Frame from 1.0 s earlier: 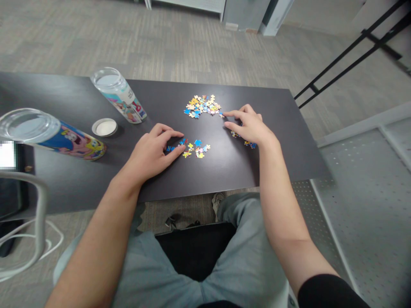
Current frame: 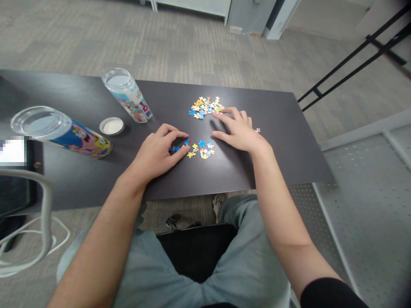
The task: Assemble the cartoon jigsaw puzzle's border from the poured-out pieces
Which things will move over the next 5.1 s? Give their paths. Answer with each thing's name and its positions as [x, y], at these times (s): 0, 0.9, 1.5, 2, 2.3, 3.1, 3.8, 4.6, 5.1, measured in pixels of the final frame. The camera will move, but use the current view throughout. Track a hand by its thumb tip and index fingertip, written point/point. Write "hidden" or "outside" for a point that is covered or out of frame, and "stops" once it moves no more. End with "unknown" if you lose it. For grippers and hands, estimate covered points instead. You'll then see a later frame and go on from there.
yellow puzzle piece: hidden [216, 124] [233, 133] hidden hidden [235, 132] hidden hidden hidden
blue puzzle piece: hidden hidden hidden hidden hidden hidden hidden [221, 126] [204, 142]
right hand: [213, 134]/[210, 116] [219, 142]/[214, 132] [233, 137]/[228, 133] [221, 130]/[218, 115] [224, 128]/[222, 111] [248, 129]/[238, 126] [216, 125]/[216, 108] [231, 121]/[224, 119] [203, 139]/[210, 115]

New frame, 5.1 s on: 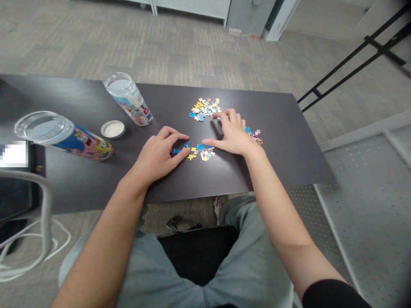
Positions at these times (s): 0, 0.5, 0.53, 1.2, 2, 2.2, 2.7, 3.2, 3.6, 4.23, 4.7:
pink puzzle piece: hidden hidden hidden hidden [217, 124] [224, 128] hidden hidden hidden hidden hidden
left hand: [188, 149]/[189, 140] [188, 149]/[189, 141] [188, 149]/[189, 141] [190, 150]/[191, 136] [190, 151]/[190, 139] [189, 151]/[189, 139] [190, 151]/[189, 139] [190, 152]/[191, 140] [190, 151]/[190, 140] [190, 150]/[191, 137] [184, 141]/[188, 136]
right hand: [204, 141]/[211, 116] [210, 139]/[210, 117] [210, 138]/[210, 117] [214, 135]/[211, 123] [220, 131]/[214, 122] [228, 132]/[223, 129] [204, 133]/[199, 117] [200, 138]/[195, 121] [202, 138]/[196, 118] [201, 139]/[195, 128] [205, 133]/[201, 130]

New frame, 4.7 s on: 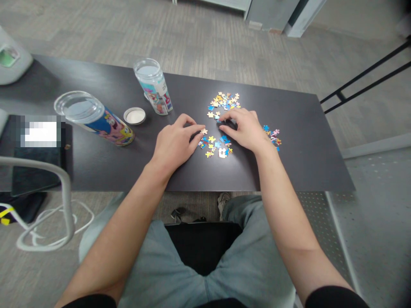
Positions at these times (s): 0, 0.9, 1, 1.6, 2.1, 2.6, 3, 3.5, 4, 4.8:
multicolored puzzle piece: [220, 121] [220, 119] [222, 118] [222, 124] [234, 126] [234, 126] hidden hidden hidden hidden
dark blue puzzle piece: hidden [211, 114] [211, 114] [211, 114] [210, 119] [197, 132] stops
blue puzzle piece: hidden hidden hidden [211, 107] [211, 107] [210, 107] [211, 121] [208, 136] [206, 138] hidden
yellow patterned puzzle piece: hidden hidden hidden hidden hidden hidden hidden hidden [228, 111] [236, 122]
left hand: [200, 133]/[203, 129] [196, 135]/[204, 127] [202, 138]/[208, 126] [204, 122]/[206, 111] [208, 116]/[208, 120] [208, 118]/[207, 104] [209, 116]/[207, 109] [211, 132]/[211, 115] [212, 110]/[211, 106] [221, 109]/[225, 105]
right hand: [221, 127]/[217, 123] [219, 127]/[212, 117] [220, 125]/[213, 113] [222, 125]/[223, 124] [243, 125]/[244, 125] [246, 129]/[258, 120] [234, 102]/[236, 98] [233, 113]/[232, 110] [230, 115]/[229, 109] [235, 118]/[236, 116]

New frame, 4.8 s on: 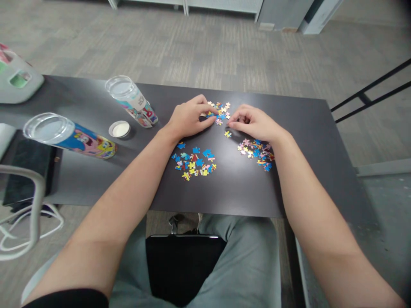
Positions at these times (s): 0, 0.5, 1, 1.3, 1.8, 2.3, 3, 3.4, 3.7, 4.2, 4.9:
yellow and pink puzzle piece: hidden [229, 118] [229, 117] [230, 123] [233, 136] [233, 134] [233, 134] [233, 135] hidden hidden hidden
blue and pink puzzle piece: hidden hidden hidden [216, 129] [218, 136] [218, 137] [223, 143] [224, 146] hidden hidden hidden
left hand: [213, 120]/[218, 114] [213, 123]/[216, 116] [214, 127]/[215, 121] [213, 131]/[211, 127] [218, 130]/[212, 124] [214, 120]/[211, 117] [221, 135]/[219, 130] [225, 143]/[230, 142] [257, 193]/[247, 152] [243, 147]/[245, 146] [209, 119]/[206, 106]
right hand: [225, 129]/[228, 127] [227, 131]/[227, 118] [228, 120]/[228, 117] [229, 119]/[230, 119] [226, 134]/[228, 119] [221, 128]/[226, 112] [227, 116]/[229, 110] [226, 117]/[223, 112] [226, 117]/[223, 110] [227, 126]/[221, 124] [222, 123]/[218, 118]

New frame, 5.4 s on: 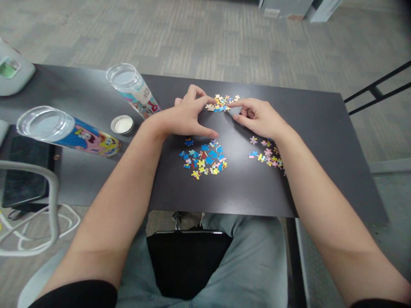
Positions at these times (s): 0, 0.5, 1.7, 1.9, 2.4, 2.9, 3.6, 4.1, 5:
blue and yellow puzzle piece: hidden hidden [228, 117] [228, 121] [228, 126] [226, 135] [225, 146] stops
blue puzzle piece: hidden hidden [206, 110] [204, 112] [214, 122] [214, 131] [212, 144] stops
blue puzzle piece: hidden hidden hidden hidden [225, 120] [225, 120] [229, 120] [235, 125] [234, 125]
blue puzzle piece: hidden hidden hidden hidden hidden [202, 111] [203, 111] [206, 116] [208, 124]
left hand: [214, 136]/[216, 106] [207, 109]/[210, 100] [207, 104]/[209, 106] [205, 103]/[209, 101] [216, 116]/[215, 112] [216, 129]/[214, 113] [203, 116]/[200, 110] [206, 121]/[203, 115] [216, 122]/[208, 118]
right hand: [231, 119]/[225, 110] [231, 120]/[225, 114] [224, 120]/[227, 116] [224, 120]/[228, 118] [224, 131]/[229, 125] [222, 135]/[229, 119] [224, 125]/[228, 120] [232, 124]/[236, 118] [232, 122]/[235, 117]

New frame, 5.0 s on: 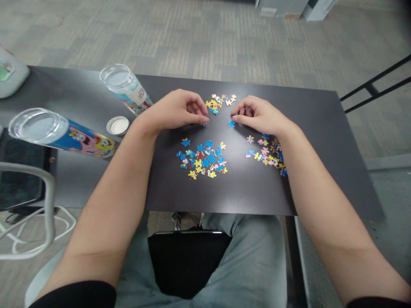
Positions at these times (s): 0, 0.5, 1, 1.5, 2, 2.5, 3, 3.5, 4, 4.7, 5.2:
blue puzzle piece: [231, 124] [234, 128] [241, 128] [249, 129] [249, 129] [249, 129] [249, 129] hidden hidden hidden hidden
blue patterned puzzle piece: [215, 111] [215, 111] [219, 126] [243, 128] [243, 128] [243, 128] [243, 128] hidden hidden hidden hidden
yellow and blue puzzle piece: hidden hidden hidden [229, 121] [232, 124] [231, 129] [246, 128] stops
blue puzzle piece: hidden hidden hidden hidden hidden [234, 112] [228, 121] [216, 139] hidden hidden hidden
dark blue puzzle piece: hidden hidden hidden hidden [233, 98] [233, 98] [233, 98] [233, 98] [235, 111] [236, 112] [239, 116]
blue puzzle piece: hidden hidden hidden hidden hidden hidden [214, 111] [214, 111] [215, 120] [218, 131] hidden
left hand: [212, 122]/[205, 118] [213, 125]/[204, 117] [214, 113]/[213, 107] [221, 122]/[219, 118] [228, 125]/[227, 121] [228, 132]/[230, 128] [222, 117]/[219, 111] [215, 134]/[213, 111] [213, 111]/[207, 108] [214, 129]/[211, 113] [214, 111]/[211, 100]
right hand: [228, 122]/[232, 117] [227, 127]/[231, 117] [218, 127]/[217, 119] [236, 120]/[239, 109] [231, 116]/[228, 109] [230, 118]/[233, 112] [230, 121]/[233, 108] [236, 118]/[241, 99] [234, 111]/[232, 102] [231, 118]/[235, 111] [236, 116]/[236, 111]

